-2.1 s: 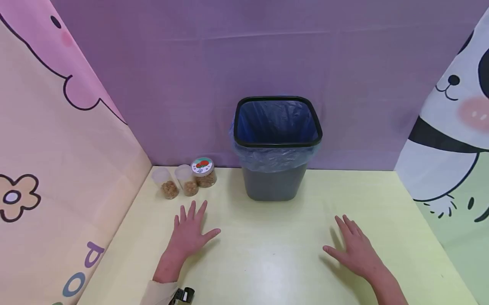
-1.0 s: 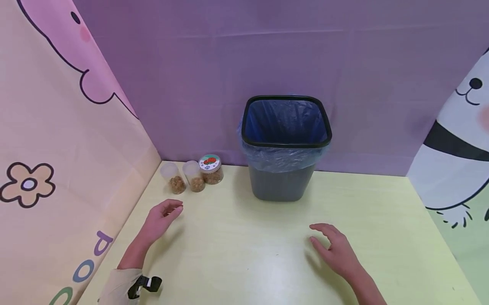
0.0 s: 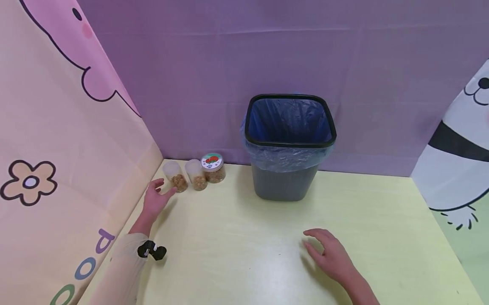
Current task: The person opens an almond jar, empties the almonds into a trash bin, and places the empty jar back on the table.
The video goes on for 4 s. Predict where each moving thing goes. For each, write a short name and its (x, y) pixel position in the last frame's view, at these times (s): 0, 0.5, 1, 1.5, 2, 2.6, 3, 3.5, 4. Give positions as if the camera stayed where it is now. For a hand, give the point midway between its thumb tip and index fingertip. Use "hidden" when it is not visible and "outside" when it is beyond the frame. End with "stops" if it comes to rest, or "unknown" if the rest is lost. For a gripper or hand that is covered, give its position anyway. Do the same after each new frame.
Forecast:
clear plastic almond jar: (176, 177) (175, 175) (174, 176) (175, 178) (178, 181) (190, 183) (201, 182) (214, 185) (237, 193)
translucent plastic jar lid: (171, 169) (171, 169) (171, 169) (171, 171) (173, 172) (185, 175) (197, 173) (215, 176) (244, 186)
left hand: (165, 182) (170, 180) (174, 181) (175, 183) (178, 186) (189, 188) (200, 188) (211, 190) (230, 198)
right hand: (297, 237) (301, 236) (303, 236) (309, 234) (322, 230) (329, 217) (333, 214) (332, 205) (327, 205)

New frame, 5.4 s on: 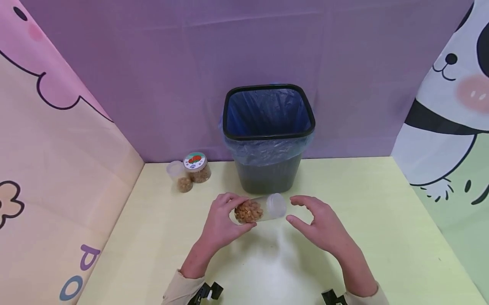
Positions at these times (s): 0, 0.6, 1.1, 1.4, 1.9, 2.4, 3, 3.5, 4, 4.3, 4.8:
clear plastic almond jar: (259, 209) (263, 215) (263, 214) (264, 213) (265, 216) (264, 218) (262, 220) (263, 221) (264, 225) stops
translucent plastic jar lid: (277, 205) (284, 211) (286, 212) (288, 210) (288, 211) (288, 215) (286, 215) (286, 219) (286, 221) stops
left hand: (246, 212) (249, 216) (248, 214) (249, 214) (251, 217) (249, 219) (247, 220) (249, 222) (249, 225) stops
right hand: (282, 208) (274, 212) (276, 212) (276, 210) (278, 211) (276, 212) (279, 216) (278, 219) (284, 221) (280, 224) (276, 222)

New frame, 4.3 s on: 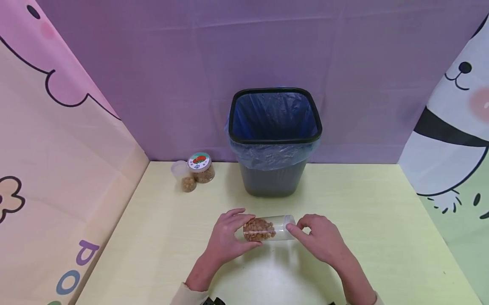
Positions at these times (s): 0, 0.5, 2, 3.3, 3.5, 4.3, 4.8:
translucent plastic jar lid: (290, 225) (289, 229) (289, 232) (290, 231) (291, 231) (292, 229) (304, 226)
right hand: (283, 229) (279, 227) (280, 232) (286, 235) (283, 234) (284, 228) (295, 222)

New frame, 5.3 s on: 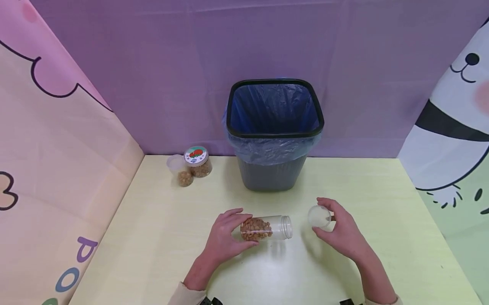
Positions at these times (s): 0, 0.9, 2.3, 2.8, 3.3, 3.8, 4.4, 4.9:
clear plastic almond jar: (265, 228) (265, 229) (266, 230) (264, 230) (260, 229) (255, 231) (259, 231) (261, 231)
translucent plastic jar lid: (319, 217) (334, 201) (327, 177) stops
left hand: (248, 228) (248, 229) (248, 230) (247, 231) (243, 231) (238, 232) (243, 233) (244, 232)
right hand: (307, 214) (326, 197) (319, 176) (319, 176) (319, 159) (322, 132) (317, 112) (308, 112)

